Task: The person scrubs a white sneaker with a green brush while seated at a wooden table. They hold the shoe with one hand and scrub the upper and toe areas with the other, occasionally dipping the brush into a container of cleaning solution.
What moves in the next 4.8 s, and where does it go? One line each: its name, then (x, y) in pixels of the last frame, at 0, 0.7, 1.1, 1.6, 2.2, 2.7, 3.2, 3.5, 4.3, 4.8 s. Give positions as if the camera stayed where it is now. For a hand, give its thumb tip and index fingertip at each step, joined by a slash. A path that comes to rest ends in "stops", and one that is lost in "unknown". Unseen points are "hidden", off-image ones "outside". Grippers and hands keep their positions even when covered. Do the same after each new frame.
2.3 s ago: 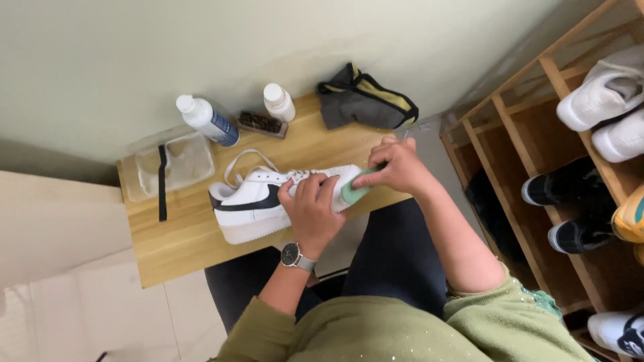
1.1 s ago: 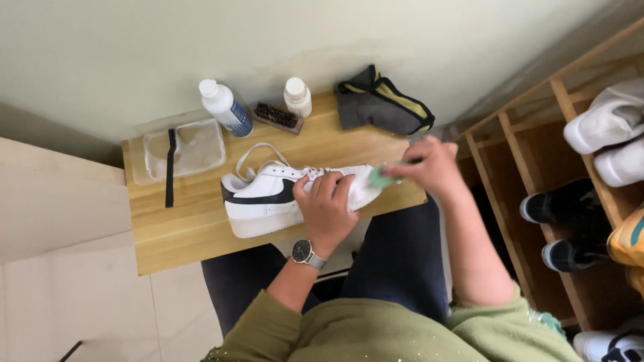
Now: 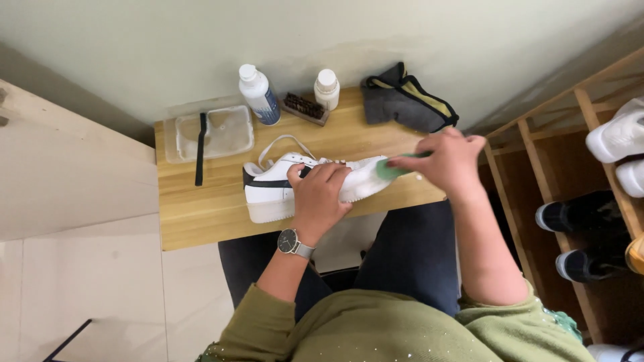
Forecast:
green scrubbing brush: (401, 164) (406, 167) (394, 174) (378, 186) (381, 182) (399, 172) (404, 164) (399, 166) (386, 180) (412, 158)
right hand: (390, 162)/(417, 160) (393, 168)/(416, 163) (384, 176)/(406, 169) (368, 186)/(392, 181) (370, 183)/(392, 175) (388, 172)/(412, 164) (392, 164)/(416, 161) (388, 166)/(408, 161) (374, 179)/(397, 173) (402, 154)/(421, 158)

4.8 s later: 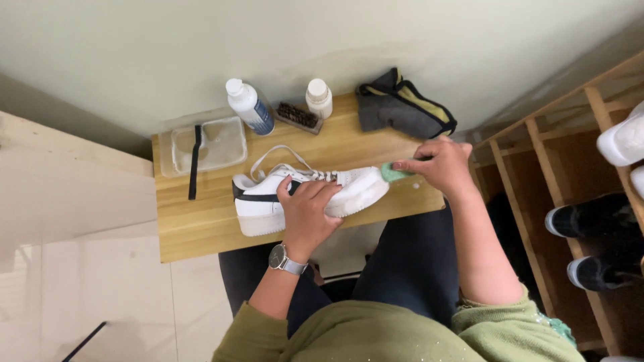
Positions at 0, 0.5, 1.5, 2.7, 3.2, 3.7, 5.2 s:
white sneaker with black swoosh: (306, 197) (306, 196) (306, 195) (305, 198) (307, 193) (328, 184) (312, 182)
green scrubbing brush: (404, 167) (379, 187) (379, 183) (393, 184) (392, 181) (448, 163) (380, 222)
left hand: (339, 211)/(341, 188) (339, 210)/(341, 187) (342, 208)/(340, 184) (364, 206)/(361, 182) (364, 202)/(361, 181) (362, 211)/(336, 182) (363, 213)/(350, 203)
right hand: (394, 164)/(414, 167) (366, 186)/(388, 182) (367, 183)/(387, 177) (382, 183)/(404, 182) (382, 179)/(403, 177) (440, 157)/(451, 167) (362, 216)/(406, 211)

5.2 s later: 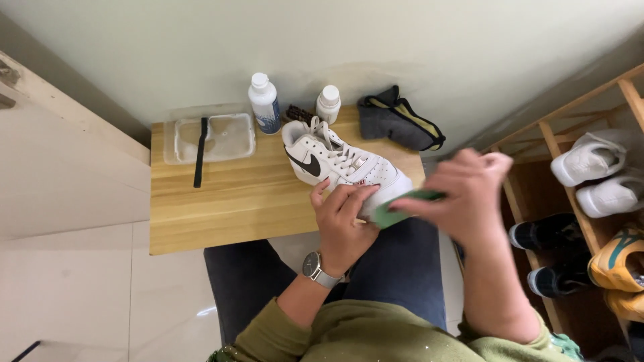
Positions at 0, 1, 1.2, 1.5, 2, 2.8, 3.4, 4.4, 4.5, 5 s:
white sneaker with black swoosh: (342, 169) (346, 165) (346, 165) (345, 166) (348, 166) (347, 166) (345, 162) (349, 160) (350, 161) (368, 171)
green scrubbing brush: (404, 206) (426, 191) (434, 181) (432, 185) (434, 184) (413, 195) (409, 195) (412, 193) (420, 189) (448, 184)
left hand: (387, 199)/(378, 188) (389, 197)/(379, 187) (389, 198)/(382, 188) (389, 198)/(378, 187) (390, 201)/(383, 188) (388, 201)/(382, 189) (393, 193)/(386, 181) (395, 191)/(382, 173) (395, 193)/(383, 173) (395, 206)/(372, 181)
right hand: (389, 200)/(427, 197) (412, 183)/(446, 185) (420, 174)/(454, 175) (417, 178)/(452, 181) (420, 175)/(449, 179) (407, 183)/(437, 183) (398, 186)/(430, 186) (400, 184)/(433, 189) (409, 178)/(442, 182) (434, 176)/(458, 180)

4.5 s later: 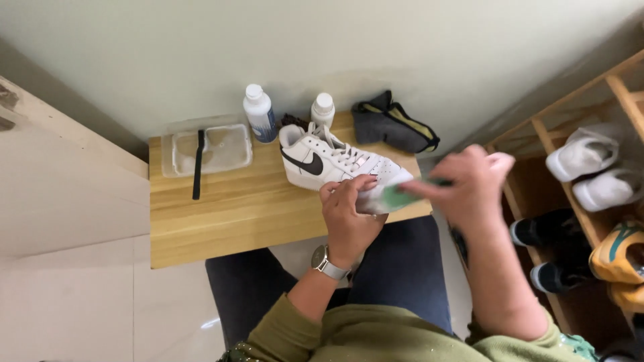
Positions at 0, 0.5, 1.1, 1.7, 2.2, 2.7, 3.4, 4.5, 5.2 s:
white sneaker with black swoosh: (342, 168) (360, 178) (345, 189) (344, 185) stops
green scrubbing brush: (413, 192) (440, 186) (394, 220) (412, 196) (410, 192) (400, 209) (424, 201) (417, 193) (395, 208)
left hand: (389, 197)/(375, 179) (388, 211)/(364, 187) (359, 228)/(348, 207) (359, 219)/(353, 208) (363, 217)/(354, 207) (367, 217)/(360, 207) (368, 211)/(364, 198) (366, 212)/(355, 204) (371, 214)/(360, 205)
right hand: (401, 182)/(433, 184) (426, 178)/(449, 182) (378, 214)/(407, 206) (397, 193)/(418, 189) (395, 185)/(420, 187) (384, 205)/(410, 200) (405, 197)/(443, 196) (405, 185)/(429, 186) (377, 200)/(410, 199)

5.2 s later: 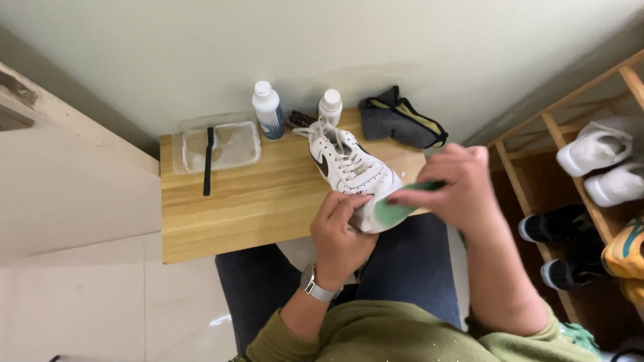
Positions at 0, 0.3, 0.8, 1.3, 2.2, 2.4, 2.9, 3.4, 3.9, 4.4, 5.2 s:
white sneaker with black swoosh: (354, 175) (354, 174) (360, 171) (359, 173) (365, 173) (359, 173) (352, 169) (299, 220) (244, 242) (247, 242) (254, 235)
green scrubbing brush: (404, 201) (408, 194) (403, 202) (419, 192) (411, 200) (409, 203) (413, 187) (373, 140) (243, 139) (253, 148) (252, 141)
left hand: (381, 208)/(369, 199) (380, 208)/(367, 197) (383, 207)/(371, 194) (383, 209)/(371, 195) (385, 207)/(374, 196) (381, 208)/(370, 197) (373, 205)/(361, 194) (313, 252)/(297, 233) (258, 284)/(250, 259) (271, 276)/(253, 254) (269, 277)/(260, 250)
right hand: (386, 194)/(419, 192) (390, 185)/(424, 186) (385, 197)/(422, 197) (404, 185)/(434, 187) (393, 190)/(426, 194) (394, 196)/(423, 197) (396, 179)/(420, 179) (372, 131)/(404, 151) (254, 132)/(253, 136) (256, 149)/(257, 145) (256, 140)/(257, 142)

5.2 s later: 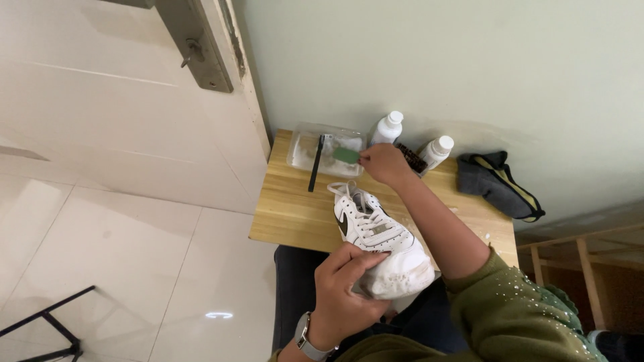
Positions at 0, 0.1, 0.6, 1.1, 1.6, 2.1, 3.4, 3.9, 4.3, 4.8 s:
white sneaker with black swoosh: (380, 240) (381, 241) (389, 239) (393, 238) (397, 237) (413, 225) (451, 223) (449, 220) (442, 218) (440, 219)
green scrubbing brush: (355, 158) (357, 155) (365, 159) (368, 160) (368, 160) (454, 175) (511, 250) (512, 247) (526, 244) (522, 244)
left hand: (380, 283)/(387, 256) (392, 279)/(390, 254) (392, 280)/(397, 254) (404, 276)/(400, 251) (405, 274)/(404, 248) (426, 256)/(428, 233) (482, 251)/(500, 238) (481, 250)/(501, 235) (479, 249)/(497, 231) (476, 253)/(496, 234)
right hand: (360, 158)/(358, 160) (360, 163)/(361, 154) (370, 168)/(369, 157) (376, 167)/(372, 164) (376, 167)/(372, 168) (459, 189)/(460, 185) (511, 250)/(524, 241) (509, 249)/(521, 241) (516, 244)/(525, 243) (510, 246)/(518, 239)

